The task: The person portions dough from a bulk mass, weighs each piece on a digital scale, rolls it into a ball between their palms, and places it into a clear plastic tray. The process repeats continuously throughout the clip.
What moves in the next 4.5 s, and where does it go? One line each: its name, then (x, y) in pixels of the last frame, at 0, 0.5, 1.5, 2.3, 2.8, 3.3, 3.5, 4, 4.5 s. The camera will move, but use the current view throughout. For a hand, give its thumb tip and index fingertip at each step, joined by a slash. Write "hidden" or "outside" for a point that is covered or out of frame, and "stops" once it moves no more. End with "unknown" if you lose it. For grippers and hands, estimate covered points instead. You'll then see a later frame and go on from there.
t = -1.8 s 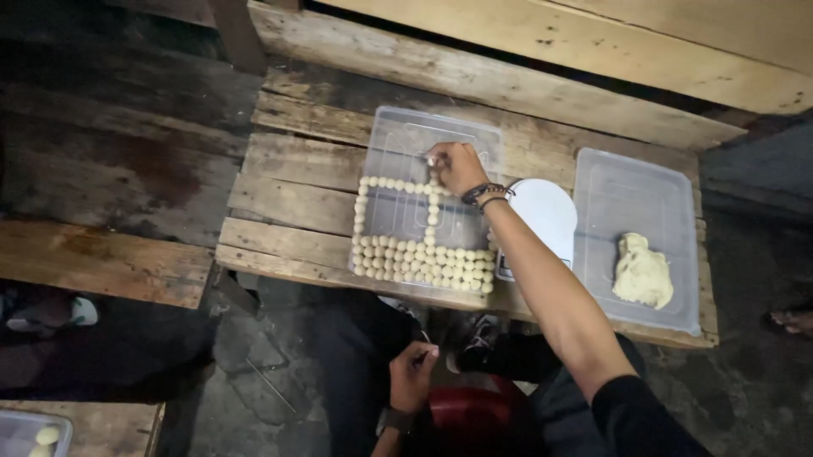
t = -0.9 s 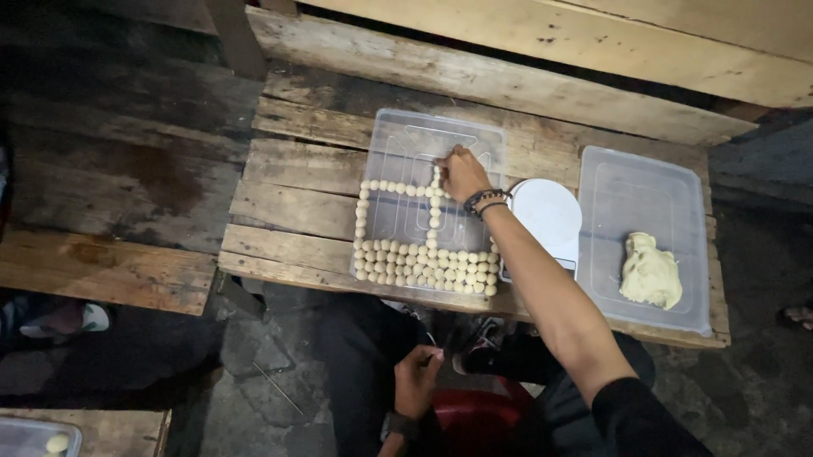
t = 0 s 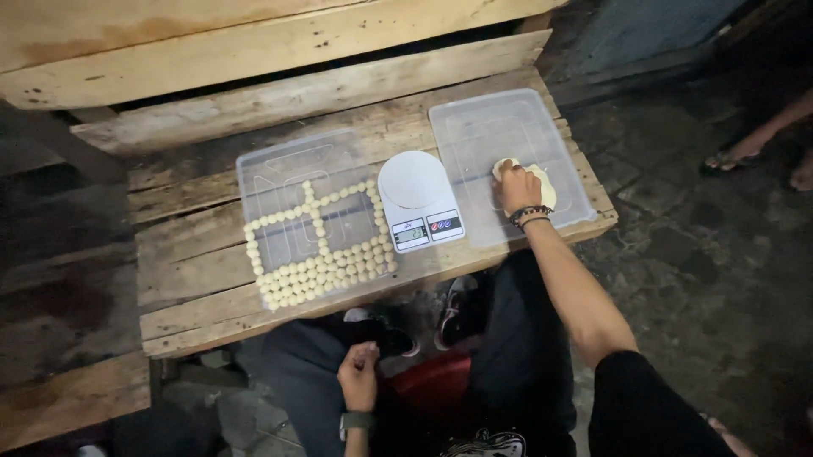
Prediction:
small pale dough ball: hidden (516, 164) (415, 178) stops
right hand: (495, 180)/(510, 163) (519, 164)/(517, 175) (426, 174)/(415, 179) (497, 181)/(502, 164) (511, 167)/(516, 167) (429, 176)/(432, 170) (421, 178)/(423, 172) (423, 166)/(417, 163) (535, 180)/(525, 180)

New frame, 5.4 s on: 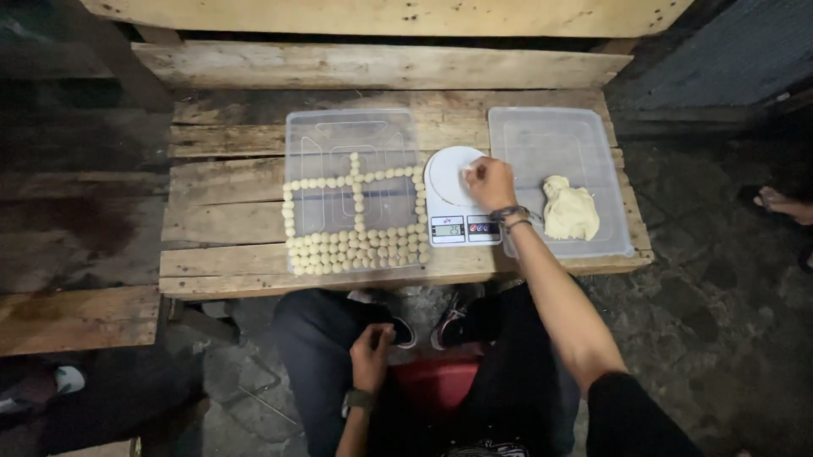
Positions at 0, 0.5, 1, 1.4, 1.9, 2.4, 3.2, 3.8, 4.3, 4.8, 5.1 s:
small pale dough ball: (466, 173) hidden hidden hidden hidden hidden (447, 312) (437, 291) (347, 149) stops
left hand: (390, 330)/(393, 328) (417, 266)/(434, 244) (435, 304)/(440, 272) (409, 384)/(402, 311) (411, 304)/(427, 283) (359, 320)/(418, 269) (419, 303)/(444, 281) (437, 296)/(439, 282) (352, 155)/(348, 145) (342, 149)/(351, 139) (343, 144)/(348, 140)
right hand: (468, 173)/(464, 174) (445, 301)/(440, 301) (404, 392)/(389, 317) (407, 452)/(384, 357) (422, 363)/(415, 298) (428, 385)/(417, 298) (443, 320)/(443, 312) (472, 284)/(464, 278) (456, 330)/(454, 331) stops

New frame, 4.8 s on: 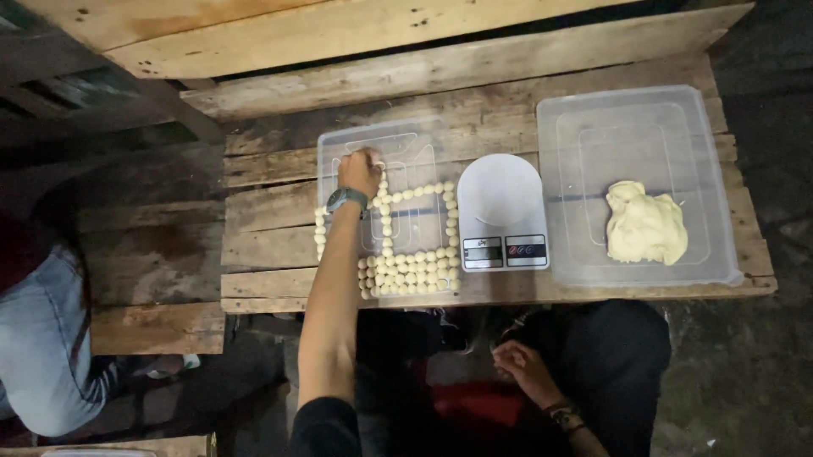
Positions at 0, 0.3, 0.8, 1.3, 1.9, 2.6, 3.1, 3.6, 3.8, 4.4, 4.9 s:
small pale dough ball: hidden hidden hidden hidden (626, 170) (499, 184) (496, 187) stops
left hand: (370, 167)/(379, 156) (370, 162)/(377, 156) (428, 313)/(438, 318) (428, 363)/(434, 355) (410, 357)/(418, 349) (413, 363)/(420, 354) stops
right hand: (496, 357)/(494, 355) (497, 356)/(496, 356) (634, 227)/(659, 209) (627, 202)/(624, 194) (613, 174)/(619, 182) (499, 195)/(496, 183) (602, 203)/(608, 190) (629, 177)/(621, 184) (622, 171)/(616, 178) (502, 198)/(489, 200) (486, 199)/(492, 198)

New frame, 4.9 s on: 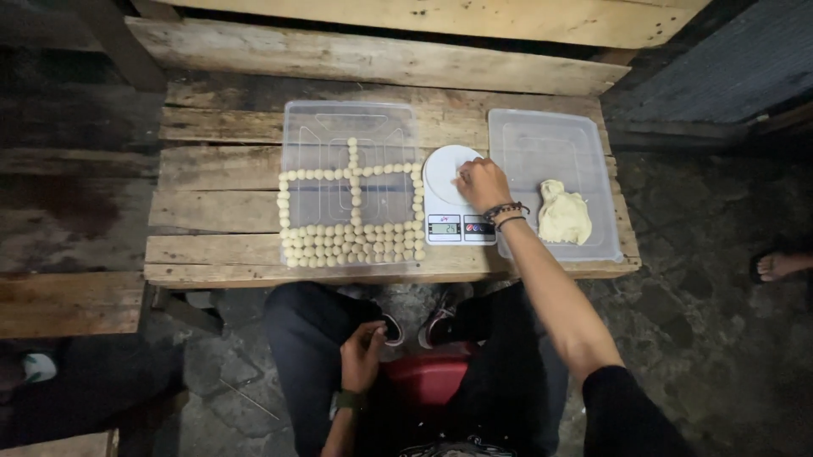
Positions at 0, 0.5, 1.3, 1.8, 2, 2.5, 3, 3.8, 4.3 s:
small pale dough ball: (457, 179) (475, 210) (448, 291) hidden hidden hidden hidden hidden hidden
left hand: (381, 330)/(385, 325) (416, 305)/(421, 300) (432, 294)/(443, 276) (426, 284)/(465, 256) (408, 297)/(444, 257) (400, 291)/(403, 265) (364, 326)/(401, 278) (375, 289)/(429, 256) (358, 313)/(418, 241)
right hand: (457, 180)/(461, 181) (477, 213)/(477, 212) (462, 302)/(463, 301) (424, 331)/(432, 266) (407, 359)/(420, 293) (413, 359)/(415, 279) (399, 390)/(392, 313) (390, 384)/(399, 295) (408, 414)/(390, 313)

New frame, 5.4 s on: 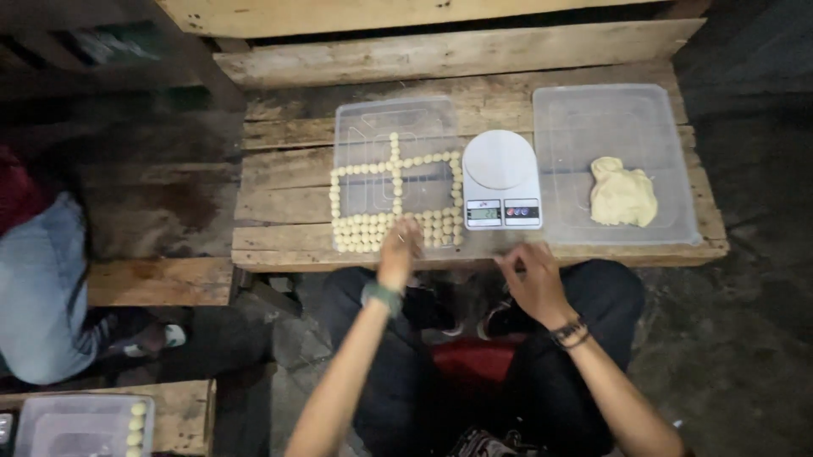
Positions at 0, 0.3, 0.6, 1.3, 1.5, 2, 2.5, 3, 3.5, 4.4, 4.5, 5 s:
small pale dough ball: (403, 235) (368, 136) (386, 125) stops
small pale dough piece: hidden hidden hidden hidden hidden hidden (619, 159) (623, 153) (513, 151) (494, 158) stops
left hand: (418, 229)/(417, 221) (366, 142)/(373, 133) (372, 134)/(385, 131) (382, 140)/(383, 138) (408, 133)/(408, 124) (430, 314)/(436, 311) (419, 311)/(425, 307) stops
right hand: (494, 260)/(505, 269) (470, 318)/(485, 326) (473, 318)/(476, 320) (470, 312)/(476, 317) (501, 290)/(508, 298) (599, 166)/(599, 162) (617, 161)/(617, 165) (623, 149)/(623, 156) (514, 152)/(515, 151) (602, 171)/(614, 157) (602, 169)/(608, 157) (608, 164)/(607, 165)

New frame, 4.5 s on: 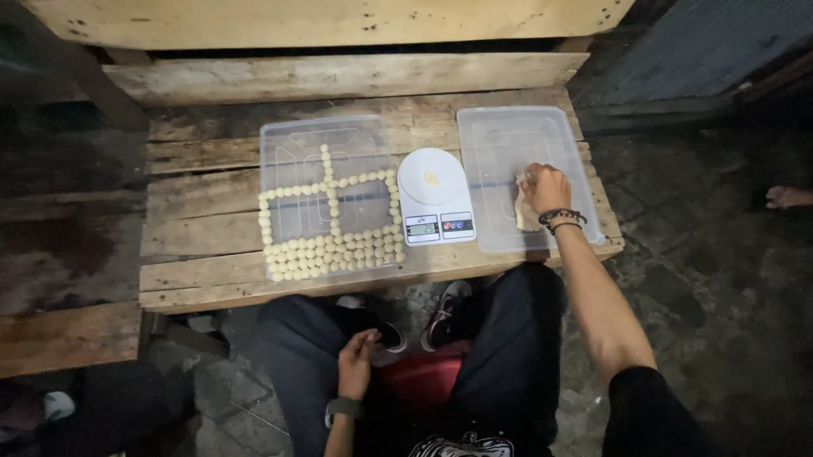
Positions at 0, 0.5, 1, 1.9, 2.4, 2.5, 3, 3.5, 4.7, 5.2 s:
small pale dough piece: (431, 178) (431, 178) (431, 178) (433, 179) (429, 211) (429, 241) (420, 294) (423, 311) hidden hidden
left hand: (371, 336)/(378, 330) (370, 336)/(377, 330) (372, 335)/(379, 328) (375, 336)/(383, 329) (397, 314)/(397, 304) (416, 298)/(404, 276) (425, 296)/(423, 292) (432, 320)/(425, 312) (347, 343)/(392, 291) (370, 374)/(382, 296)
right hand: (526, 184)/(529, 174) (530, 180)/(529, 181) (458, 171)/(452, 171) (439, 184)/(428, 169) (431, 212)/(434, 213) (433, 242)/(435, 240) (434, 296)/(425, 294) (431, 314)/(425, 305) (379, 383)/(357, 336) (369, 424)/(343, 357)

